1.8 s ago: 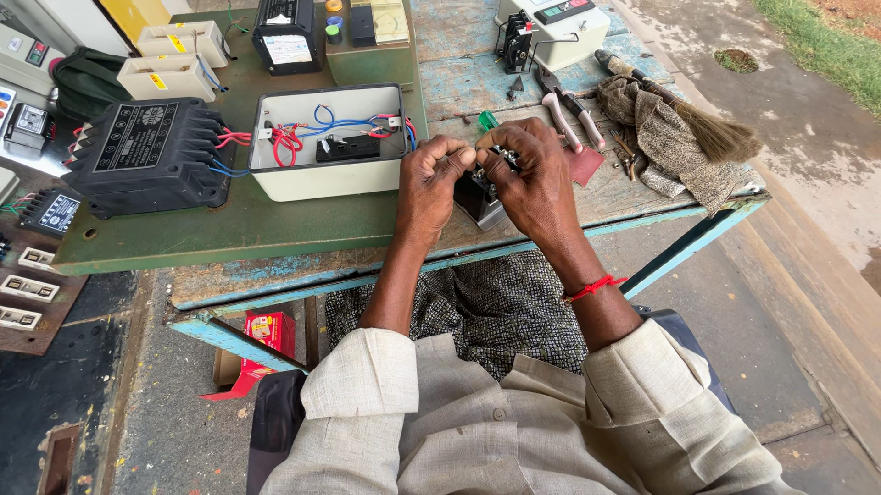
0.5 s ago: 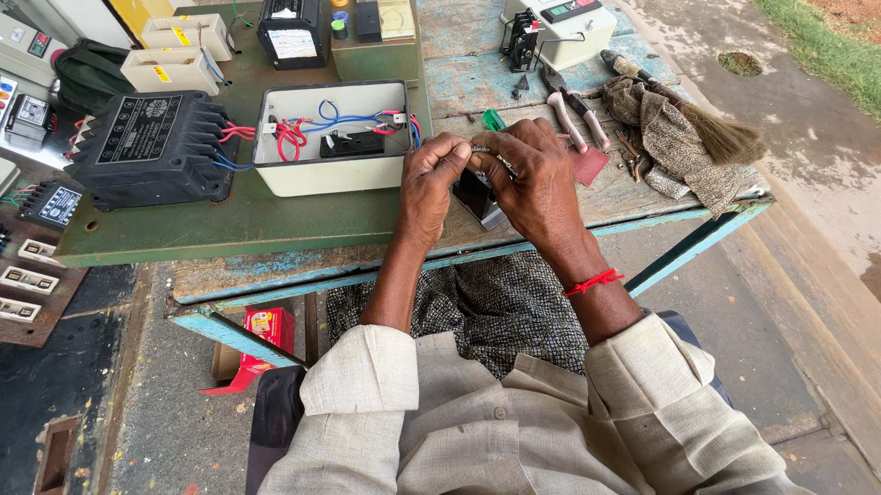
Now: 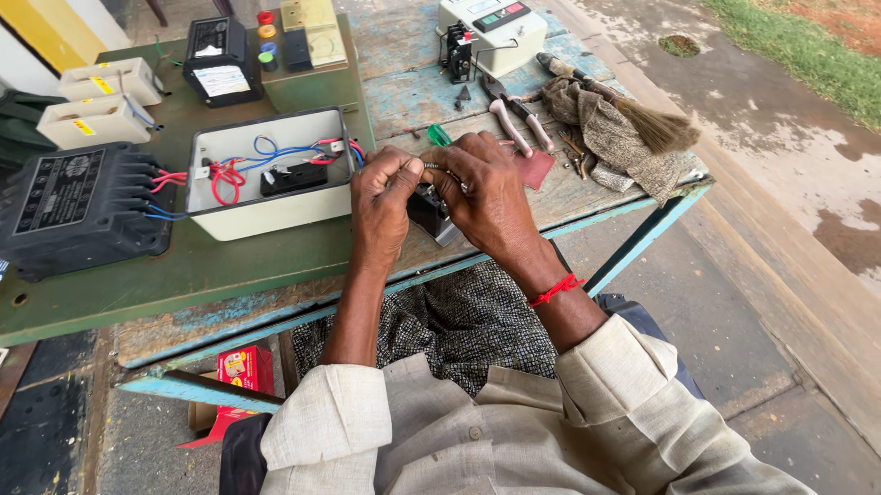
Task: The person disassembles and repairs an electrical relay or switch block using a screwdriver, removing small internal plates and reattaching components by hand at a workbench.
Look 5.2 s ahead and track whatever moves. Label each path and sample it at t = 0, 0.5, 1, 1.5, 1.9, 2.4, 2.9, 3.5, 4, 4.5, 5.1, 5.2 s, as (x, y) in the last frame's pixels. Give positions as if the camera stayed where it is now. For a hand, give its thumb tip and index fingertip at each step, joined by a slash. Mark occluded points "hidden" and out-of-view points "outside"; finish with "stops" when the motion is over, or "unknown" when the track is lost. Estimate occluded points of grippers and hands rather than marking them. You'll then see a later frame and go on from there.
black relay contactor block: (435, 209) (446, 191) (446, 191) (446, 191) (441, 195) (447, 193) (445, 194) (446, 195) (447, 196) (443, 195) (458, 194) (458, 194)
green-handled screwdriver: (442, 139) (442, 139) (442, 139) (442, 139) (442, 139) (533, 92) (547, 118) (543, 130) (549, 134) (555, 133) (570, 120) (585, 111)
left hand: (422, 162)/(428, 177) (541, 143)/(529, 119) (538, 178)/(547, 163) (424, 166)/(426, 141) (431, 198)/(428, 165) (454, 225)/(437, 145) (464, 226)/(441, 164) (468, 234)/(445, 169) (474, 240)/(447, 168) (473, 228)/(439, 162) (460, 159)/(460, 157) (468, 152)/(469, 151)
right hand: (425, 174)/(429, 158) (556, 123)/(561, 114) (577, 141)/(578, 135) (516, 172)/(519, 173) (487, 191)/(500, 193) (534, 106)/(527, 122) (500, 128)/(507, 139) (497, 140)/(502, 145) (502, 144)/(505, 144) (506, 142)/(506, 144) (520, 126)/(518, 131) (539, 119)/(538, 122)

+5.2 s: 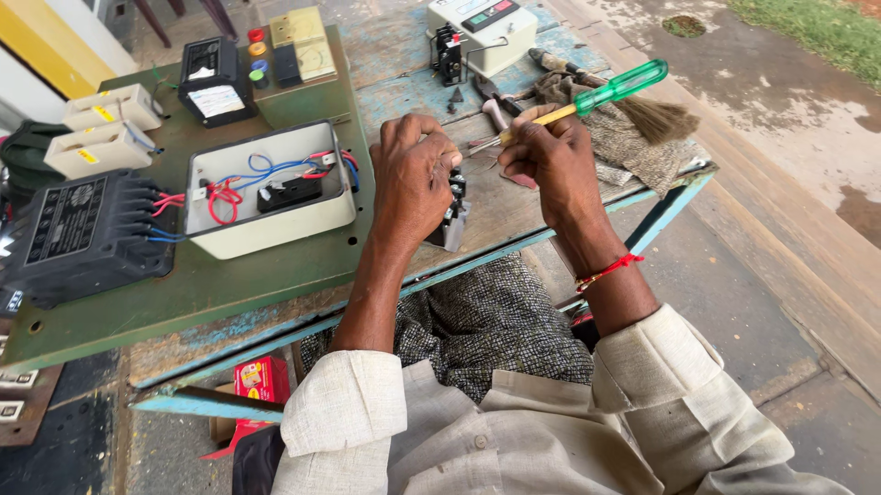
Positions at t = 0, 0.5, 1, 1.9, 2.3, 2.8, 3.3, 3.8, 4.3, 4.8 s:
black relay contactor block: (453, 209) (453, 209) (453, 209) (446, 205) (447, 203) (446, 204) (448, 204) (455, 205) (432, 197) (432, 197)
green-handled screwdriver: (567, 110) (680, 94) (690, 100) (555, 125) (541, 132) (542, 141) (550, 141) (562, 130) (669, 77) (681, 91)
left hand: (455, 158)/(455, 157) (570, 165)/(567, 164) (564, 168)/(568, 154) (427, 173)/(433, 164) (427, 181)/(427, 179) (426, 181)/(429, 177) (427, 179)/(433, 176) (447, 180)/(457, 167) (544, 162)/(545, 155) (569, 175)/(578, 162)
right hand: (525, 120)/(524, 122) (628, 115)/(630, 121) (635, 117)/(638, 122) (501, 140)/(498, 147) (488, 149)/(491, 154) (489, 152)/(489, 161) (498, 149)/(500, 160) (509, 137)/(509, 146) (612, 98)/(619, 106) (626, 114)/(637, 121)

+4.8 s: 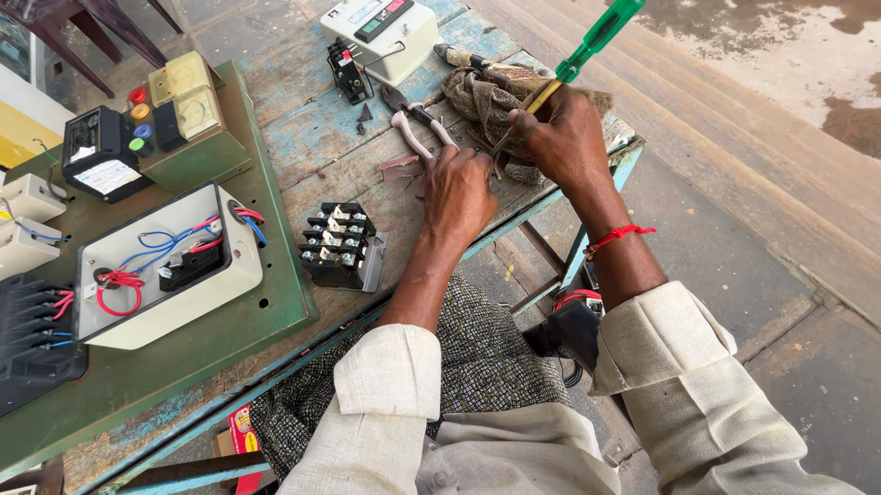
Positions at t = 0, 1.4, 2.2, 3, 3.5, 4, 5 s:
black relay contactor block: (341, 245) (354, 249) (351, 250) (347, 253) (348, 257) (368, 266) (368, 266)
green-handled screwdriver: (556, 83) (418, 177) (421, 189) (426, 184) (431, 175) (480, 121) (517, 117)
left hand: (480, 186)/(486, 170) (315, 253)/(318, 252) (317, 255)/(318, 249) (316, 254)/(317, 246) (330, 252)/(325, 230) (347, 225)/(350, 215) (373, 176)/(379, 164)
right hand: (514, 115)/(530, 117) (365, 204)/(378, 212) (374, 210)/(379, 212) (376, 205)/(385, 205) (381, 196)/(390, 197) (427, 139)/(433, 145) (464, 140)/(466, 153)

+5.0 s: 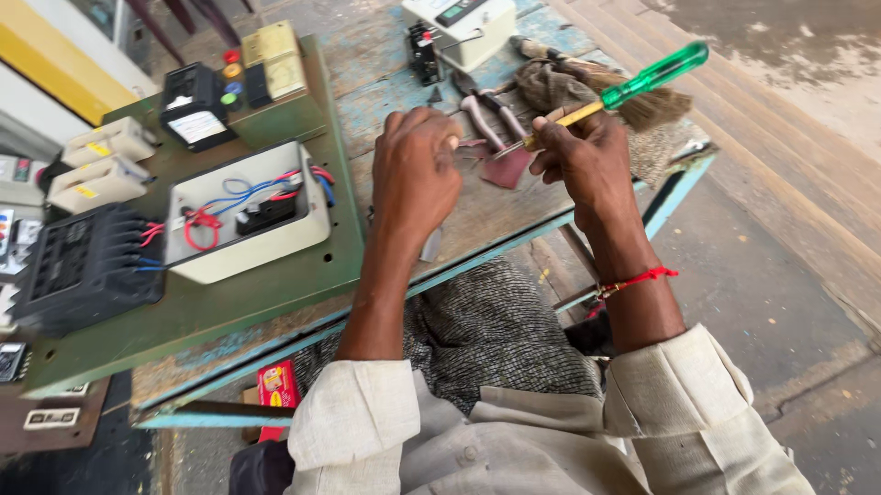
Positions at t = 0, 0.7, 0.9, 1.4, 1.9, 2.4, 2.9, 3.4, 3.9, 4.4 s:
black relay contactor block: (428, 237) (403, 218) stops
green-handled screwdriver: (596, 106) (467, 169) (467, 169) (465, 177) (475, 174) (476, 167) (599, 63) (585, 110) (520, 126) (489, 143)
left hand: (446, 147)/(453, 136) (379, 221)/(381, 217) (380, 222)/(380, 218) (386, 227)/(386, 223) (385, 227)/(386, 219) (392, 220)/(390, 213) (486, 162)/(488, 161) (538, 168)/(536, 156) (426, 150)/(429, 144) (386, 215)/(379, 197)
right hand: (539, 123)/(538, 137) (433, 181)/(442, 191) (432, 184)/(442, 192) (435, 189)/(439, 189) (443, 185)/(449, 188) (442, 173)/(448, 180) (558, 101)/(568, 109) (569, 163)/(590, 154) (526, 144)/(540, 146) (444, 172)/(437, 163)

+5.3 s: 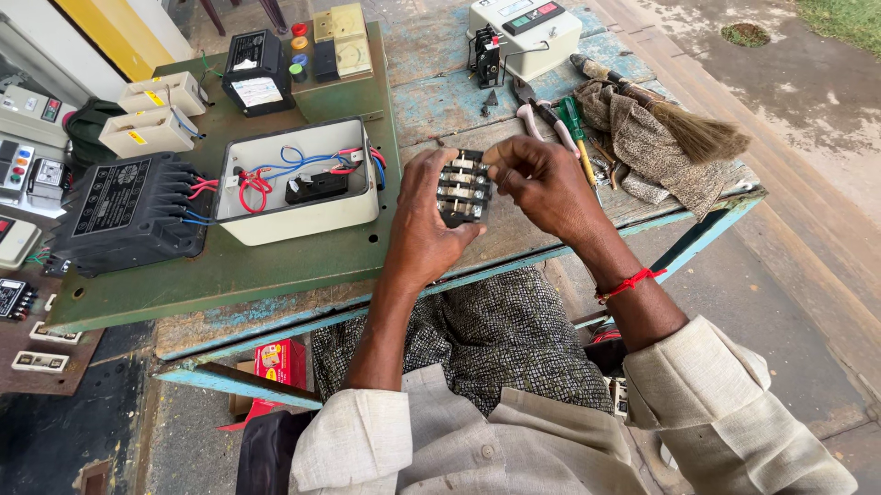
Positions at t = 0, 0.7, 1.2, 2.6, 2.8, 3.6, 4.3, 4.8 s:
black relay contactor block: (463, 188) (461, 208) (457, 210) (461, 203) stops
green-handled screwdriver: (581, 143) (581, 143) (581, 143) (579, 144) (579, 143) (556, 117) (550, 129) (558, 130)
left hand: (485, 228)/(450, 147) (486, 232)/(438, 175) (490, 245)/(437, 183) (493, 234)/(438, 179) (493, 235)/(437, 179) stops
right hand: (496, 176)/(489, 166) (484, 201)/(473, 172) (478, 211)/(466, 178) (581, 162)/(592, 162) (578, 159)/(593, 162) (538, 121)/(535, 121) (525, 141)/(540, 118) (543, 136)/(533, 135)

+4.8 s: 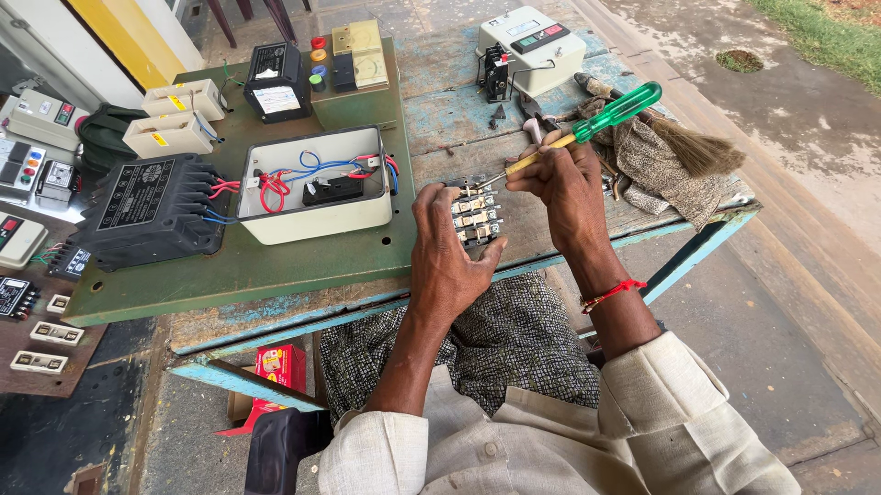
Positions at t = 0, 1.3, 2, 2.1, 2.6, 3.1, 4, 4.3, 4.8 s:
green-handled screwdriver: (567, 139) (506, 195) (554, 169) (552, 175) (574, 131) (583, 142) (573, 167) (573, 156) (536, 163)
left hand: (504, 244)/(452, 186) (502, 244)/(454, 190) (506, 245)/(450, 190) (505, 247)/(453, 192) (506, 247)/(462, 206) stops
right hand: (551, 145)/(541, 144) (492, 205)/(481, 181) (535, 178)/(539, 183) (541, 186)/(549, 195) (569, 115)/(542, 153) (568, 126)/(548, 156) (556, 150)/(535, 174) (566, 136)/(538, 169) (507, 161)/(507, 173)

